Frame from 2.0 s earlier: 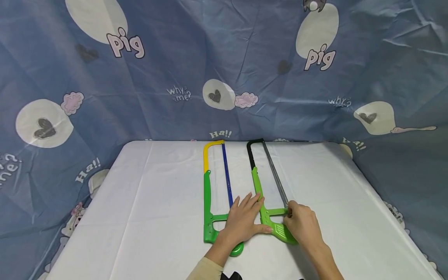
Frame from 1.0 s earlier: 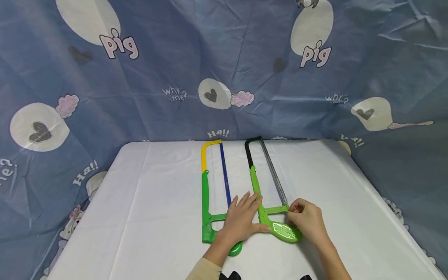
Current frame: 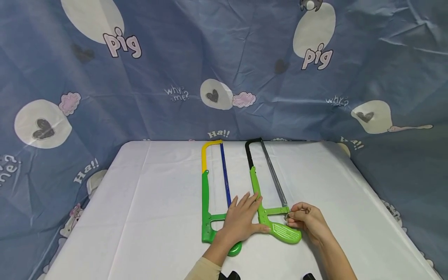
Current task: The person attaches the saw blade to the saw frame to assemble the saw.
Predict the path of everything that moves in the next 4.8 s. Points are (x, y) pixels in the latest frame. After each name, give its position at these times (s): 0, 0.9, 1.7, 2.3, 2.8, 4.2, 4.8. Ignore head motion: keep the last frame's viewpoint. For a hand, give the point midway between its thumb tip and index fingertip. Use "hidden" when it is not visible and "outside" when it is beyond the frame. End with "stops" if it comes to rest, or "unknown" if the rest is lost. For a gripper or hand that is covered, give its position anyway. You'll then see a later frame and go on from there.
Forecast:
right hand: (285, 213) (285, 214) (283, 213) (283, 209) (277, 198) unknown

